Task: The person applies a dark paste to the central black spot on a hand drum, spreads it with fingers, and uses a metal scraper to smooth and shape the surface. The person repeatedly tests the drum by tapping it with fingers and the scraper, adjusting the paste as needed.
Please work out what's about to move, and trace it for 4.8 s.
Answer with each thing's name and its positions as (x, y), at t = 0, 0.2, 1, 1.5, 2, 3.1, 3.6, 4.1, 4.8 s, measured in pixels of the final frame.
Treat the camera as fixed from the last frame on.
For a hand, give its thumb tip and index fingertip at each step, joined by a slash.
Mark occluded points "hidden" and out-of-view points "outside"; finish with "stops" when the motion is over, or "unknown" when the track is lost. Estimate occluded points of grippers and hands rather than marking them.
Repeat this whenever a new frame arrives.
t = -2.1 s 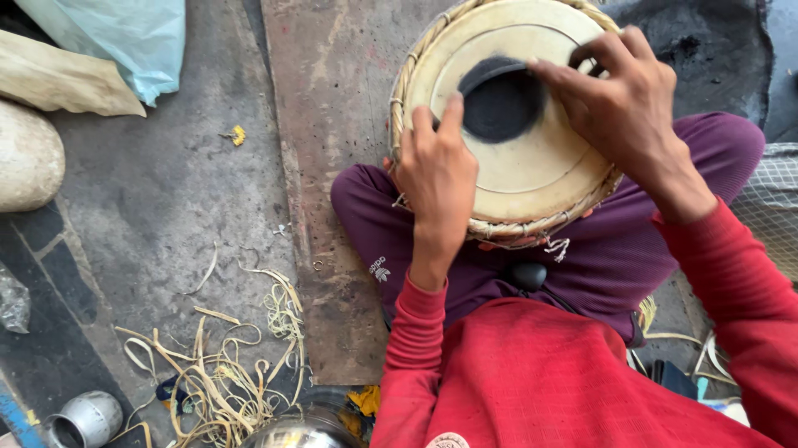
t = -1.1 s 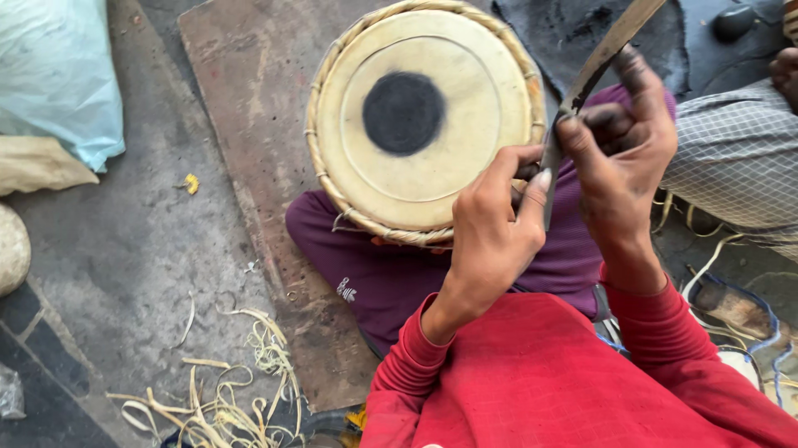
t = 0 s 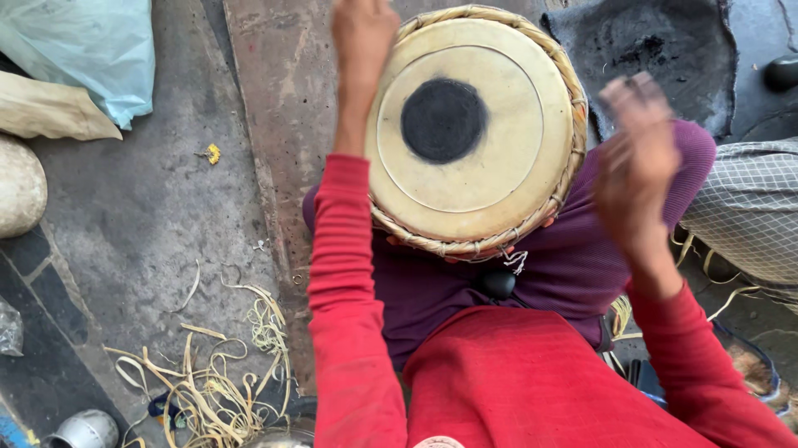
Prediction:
hand drum with black spot: (464, 128) (476, 137) (475, 139) (488, 143) (482, 150) (475, 149) stops
left hand: (376, 6)/(373, 4) (391, 17)/(387, 19) (396, 27)/(392, 33) (404, 35)/(403, 44) (412, 36)/(410, 50) (402, 43)/(401, 50) (405, 41)/(404, 56) (402, 42)/(400, 50) (398, 46)/(397, 53)
right hand: (628, 123)/(617, 90) (517, 225)/(497, 179) (514, 266)/(528, 189) (459, 221)/(446, 180) (462, 203)/(462, 151) (458, 185)/(443, 146) (460, 178)/(445, 139) (469, 177)/(456, 135) (464, 195)/(457, 151)

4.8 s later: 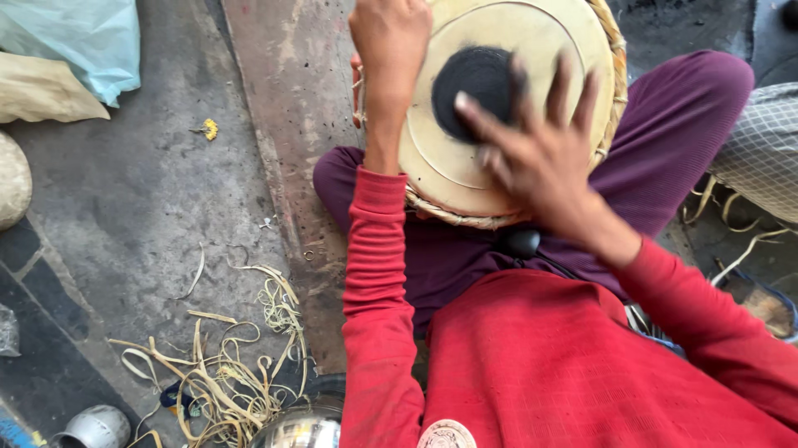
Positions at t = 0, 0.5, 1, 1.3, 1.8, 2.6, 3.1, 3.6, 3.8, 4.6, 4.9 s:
left hand: outside/(405, 3) outside outside outside outside/(407, 0) outside outside outside outside outside outside
right hand: (487, 148)/(479, 100) (511, 117)/(490, 73) (508, 125)/(495, 77) (476, 137)/(459, 93) (496, 134)/(476, 92) (489, 148)/(475, 102) (503, 138)/(488, 96) (509, 133)/(496, 88) (505, 148)/(499, 103) (502, 143)/(488, 103) (489, 150)/(478, 104)

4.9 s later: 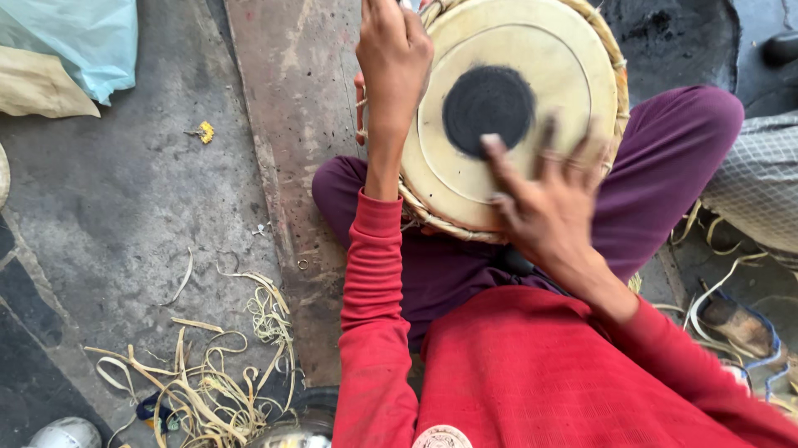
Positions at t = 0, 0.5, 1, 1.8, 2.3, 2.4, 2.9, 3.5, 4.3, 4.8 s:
hand drum with black spot: (499, 113) (500, 113) (486, 80) (480, 85) stops
flexible metal scraper strip: hidden hidden outside (607, 99) (640, 104) (646, 109) (649, 103) (650, 136) (508, 139) (462, 29)
left hand: (399, 11)/(395, 0) (402, 10)/(398, 9) (317, 10)/outside (530, 205)/(505, 184) (532, 198)/(516, 182) (536, 199)/(520, 183) (549, 205)/(533, 193) (562, 212)/(545, 203) (443, 189)/(449, 188) (397, 105)/(404, 67)
right hand: (491, 167)/(482, 122) (487, 151)/(477, 108) (531, 119)/(563, 61) (591, 159)/(538, 156) (605, 159)/(548, 160) (599, 158)/(549, 165) (640, 155)/(574, 173) (607, 191)/(590, 175) (573, 97)/(565, 89) (543, 52)/(521, 45)

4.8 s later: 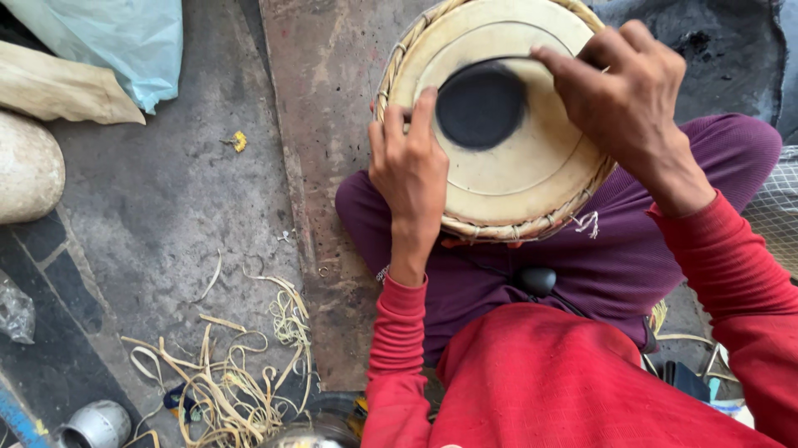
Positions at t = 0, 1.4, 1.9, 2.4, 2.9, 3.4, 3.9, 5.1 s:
hand drum with black spot: (501, 112) (502, 112) (502, 112) (493, 120) (489, 116) (497, 113) (493, 141) (489, 142)
flexible metal scraper strip: (486, 60) (351, 104) (332, 141) (325, 165) stops
dark grey cloth: (704, 52) (704, 52) (704, 52) (684, 53) (670, 53) (684, 43) (678, 49) (661, 66)
left hand: (420, 126)/(429, 90) (376, 203)/(368, 186) (331, 184)/(310, 177) (464, 122)/(409, 77) (481, 105)/(434, 42) (564, 128)/(546, 73) (589, 219)/(591, 147) (560, 196)/(559, 143)
right hand: (569, 79)/(546, 73) (733, 37)/(725, 30) (663, 107)/(663, 89) (760, 10)/outside (732, 25)/outside (727, 53)/(737, 27) outside (685, 14)/(669, 16)

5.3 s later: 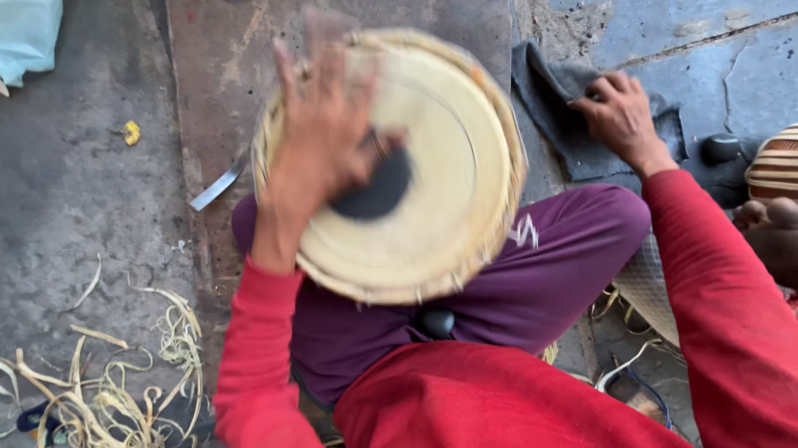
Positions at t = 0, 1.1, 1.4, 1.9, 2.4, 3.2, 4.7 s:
hand drum with black spot: (389, 168) (373, 125) (343, 109) (333, 123) (344, 123) (359, 115) (430, 170)
dark grey cloth: (586, 124) (577, 163) stops
right hand: (583, 100)/(572, 90) (448, 198)/(507, 118) (374, 222)/(433, 124) (375, 217)/(439, 129) (391, 218)/(451, 132) (414, 230)/(504, 159) unknown

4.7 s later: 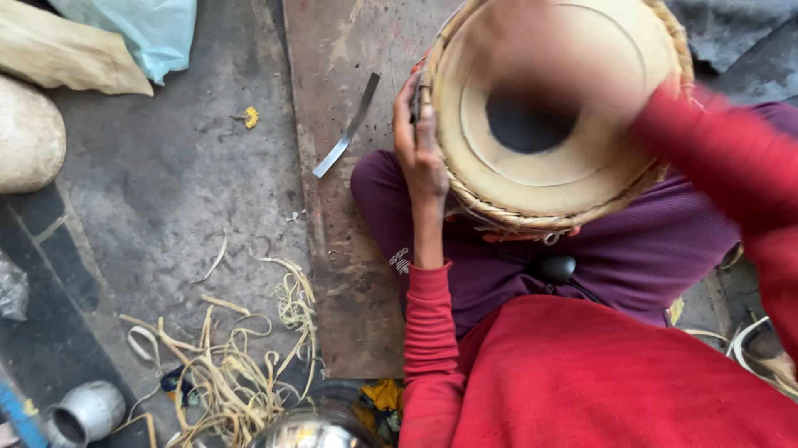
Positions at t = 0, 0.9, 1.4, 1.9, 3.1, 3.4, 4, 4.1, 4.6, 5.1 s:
hand drum with black spot: (555, 102) (551, 102) (540, 94) (548, 89) (544, 97) (534, 96) (559, 96) (554, 99) (564, 101) (557, 103)
smooth black polishing stone: (556, 268) (551, 271) (541, 264) (540, 277) (773, 441) (624, 328) outside (705, 380) (569, 154) (509, 183)
left hand: (424, 110)/(414, 73) (576, 64)/(541, 28) (595, 154)/(578, 85) (602, 188)/(582, 108) (599, 185)/(618, 99) (595, 168)/(594, 89) (486, 150)/(453, 104) (487, 152)/(451, 107) (484, 27)/(465, 3) (514, 1)/(486, 18)

